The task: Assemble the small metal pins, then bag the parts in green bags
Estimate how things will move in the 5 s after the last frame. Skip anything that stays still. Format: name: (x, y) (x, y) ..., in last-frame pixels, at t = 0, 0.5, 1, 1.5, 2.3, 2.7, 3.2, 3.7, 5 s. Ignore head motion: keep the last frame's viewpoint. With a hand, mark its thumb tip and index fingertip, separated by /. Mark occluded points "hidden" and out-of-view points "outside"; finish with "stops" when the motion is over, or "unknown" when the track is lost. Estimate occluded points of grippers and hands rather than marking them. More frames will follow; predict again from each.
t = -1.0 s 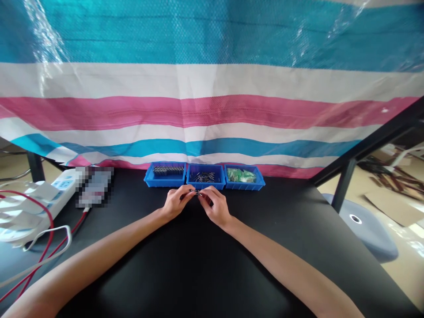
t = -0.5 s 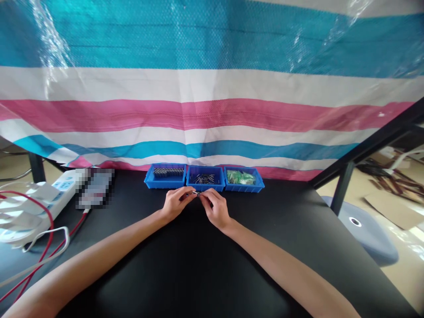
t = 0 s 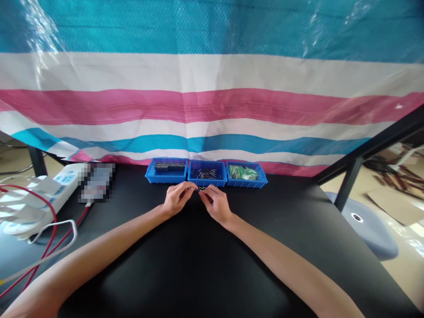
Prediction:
right hand: (201, 193)/(199, 196) (204, 192)/(200, 190) (200, 196)/(197, 194) (203, 193)/(200, 192) (205, 192)/(199, 188) stops

